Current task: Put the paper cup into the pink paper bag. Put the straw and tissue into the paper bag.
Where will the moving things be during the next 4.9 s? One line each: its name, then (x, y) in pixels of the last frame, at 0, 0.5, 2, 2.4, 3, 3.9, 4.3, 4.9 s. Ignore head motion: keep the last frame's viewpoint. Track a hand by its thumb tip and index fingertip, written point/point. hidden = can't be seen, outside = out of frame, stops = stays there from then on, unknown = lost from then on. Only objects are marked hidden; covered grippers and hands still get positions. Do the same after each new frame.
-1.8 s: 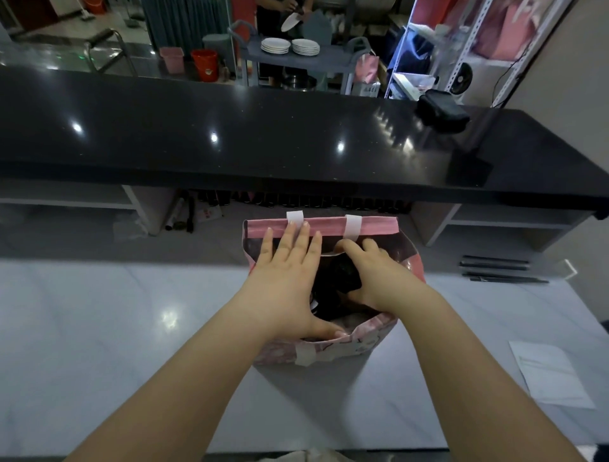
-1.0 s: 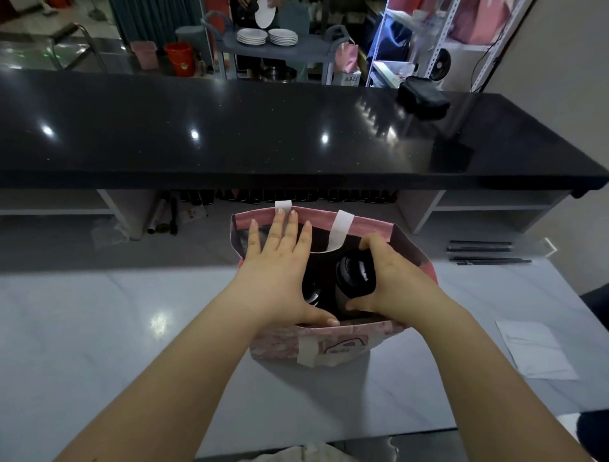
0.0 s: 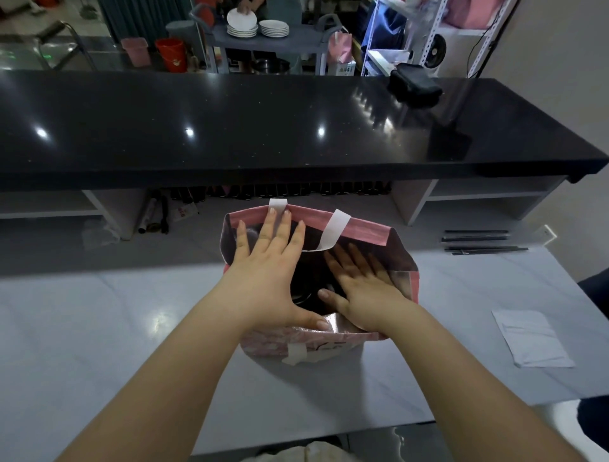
pink cat-print bag with white handles: (319, 291) (319, 294) (294, 282) stops
bunch of wrapped black straws: (485, 250) (485, 250) (485, 250) (485, 250) (485, 250) (491, 243) (512, 233) (518, 172)
left hand: (328, 319)/(300, 215) (330, 321)/(302, 220) (510, 330)/(505, 312) (491, 317)/(487, 300) (476, 283)/(464, 265) (455, 252)/(447, 235) (463, 231)/(461, 206) (455, 185)/(454, 149)
right hand: (320, 288)/(325, 247) (322, 287)/(328, 248) (555, 358)/(554, 335) (553, 325)/(547, 310) (507, 265)/(500, 255) (487, 244)/(487, 242) (506, 231)/(500, 229) (510, 170)/(497, 166)

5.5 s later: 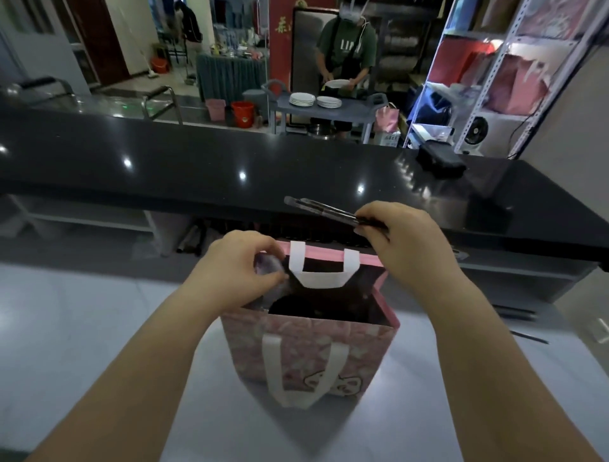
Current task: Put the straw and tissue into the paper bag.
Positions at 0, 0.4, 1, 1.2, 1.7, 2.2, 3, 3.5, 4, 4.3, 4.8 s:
bunch of wrapped black straws: (354, 219) (290, 211) (317, 266) (319, 276) hidden hidden hidden hidden hidden hidden hidden
white tissue: (552, 438) (552, 438) (552, 438) (552, 438) (552, 438) (552, 438) (552, 438) (548, 439) (542, 378) (528, 304) (425, 229)
left hand: (286, 277)/(284, 258) (287, 313)/(289, 245) (269, 314)/(272, 231) (277, 316)/(277, 232) (307, 282)/(309, 240) (415, 270)/(419, 247) (524, 408)/(520, 393) (526, 411)/(520, 392) (516, 353)/(509, 339) (488, 292)/(480, 268) (361, 240)/(358, 211)
right hand: (360, 225)/(354, 214) (288, 232)/(286, 219) (325, 274)/(319, 269) (320, 282)/(321, 272) (318, 272)/(319, 258) (432, 274)/(430, 262) (568, 429)/(560, 414) (555, 437)/(554, 427) (554, 378)/(551, 376) (539, 305)/(539, 301) (432, 230)/(435, 223)

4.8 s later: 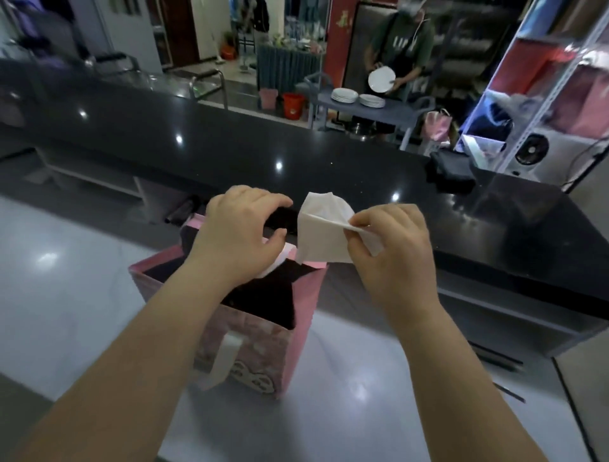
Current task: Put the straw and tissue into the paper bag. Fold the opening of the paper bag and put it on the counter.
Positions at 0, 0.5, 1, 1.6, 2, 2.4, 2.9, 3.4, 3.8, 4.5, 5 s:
pink cat-print bag with white handles: (243, 314) (243, 314) (222, 303) (210, 306) (197, 300) (209, 304) (214, 314) (213, 307) (217, 299) stops
white tissue: (330, 230) (224, 266) (235, 253) (216, 286) (216, 286) (216, 286) hidden hidden hidden hidden hidden
left hand: (280, 232)/(285, 201) (215, 282)/(232, 234) (208, 303)/(237, 223) (198, 298)/(232, 221) (167, 266)/(199, 219) (135, 289)/(164, 236) (162, 275)/(172, 273) (179, 267)/(176, 266) (187, 255)/(173, 243) (175, 254)/(178, 251) (182, 252)/(185, 228)
right hand: (354, 235)/(356, 227) (254, 264)/(247, 264) (276, 257)/(267, 253) (256, 271)/(260, 259) (280, 286)/(288, 265) (250, 338)/(285, 298) (286, 320)/(279, 313) (286, 299)/(284, 310) (289, 280)/(296, 272) (301, 293)/(293, 283) (295, 286)/(292, 276)

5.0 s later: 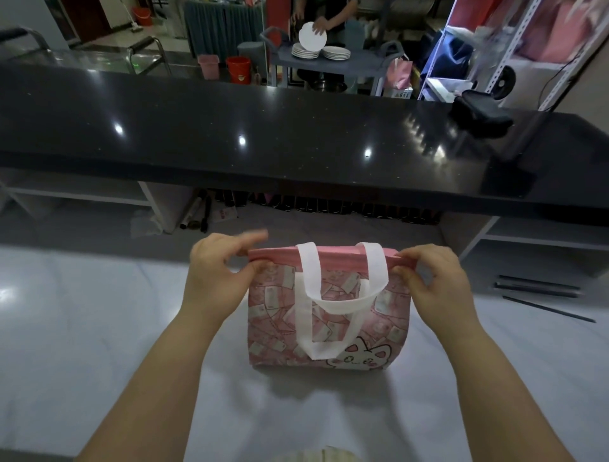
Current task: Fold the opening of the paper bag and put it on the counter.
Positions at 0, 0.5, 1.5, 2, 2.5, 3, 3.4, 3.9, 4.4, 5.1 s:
pink cat-print bag with white handles: (329, 307) (333, 310) (332, 314) (329, 309) (327, 313) (329, 308) (318, 304) (298, 293) (151, 403) hidden
left hand: (264, 262)/(266, 233) (294, 250)/(297, 213) (294, 256)/(297, 260) (258, 255)/(265, 255) (247, 261)/(257, 259) (262, 327)/(259, 312) (254, 321)/(252, 309) (234, 361)/(233, 364) outside unknown
right hand: (400, 270)/(396, 260) (413, 242)/(406, 220) (382, 265)/(367, 262) (393, 262)/(381, 257) (402, 270)/(396, 257) (388, 354)/(396, 325) (375, 341)/(378, 335) (363, 343)/(364, 336) (264, 387)/(258, 375) outside

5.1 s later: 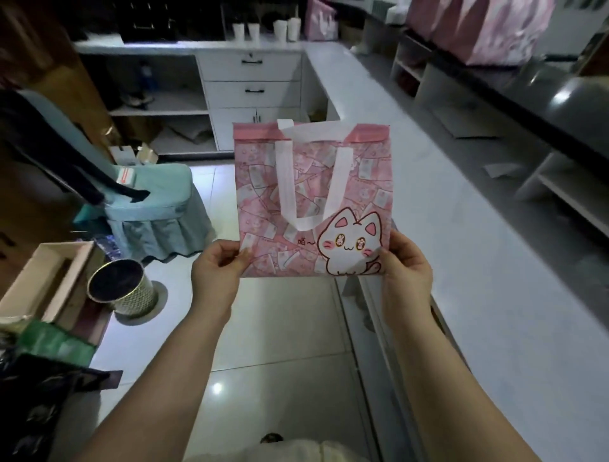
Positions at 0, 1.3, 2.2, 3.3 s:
pink cat-print bag with white handles: (313, 200) (327, 42) outside (523, 35)
left hand: (249, 250)/(244, 246) (294, 71)/(292, 68) outside (492, 48)/(493, 32)
right hand: (373, 248)/(378, 230) (358, 72)/(362, 54) (470, 3)/outside (497, 48)/(533, 42)

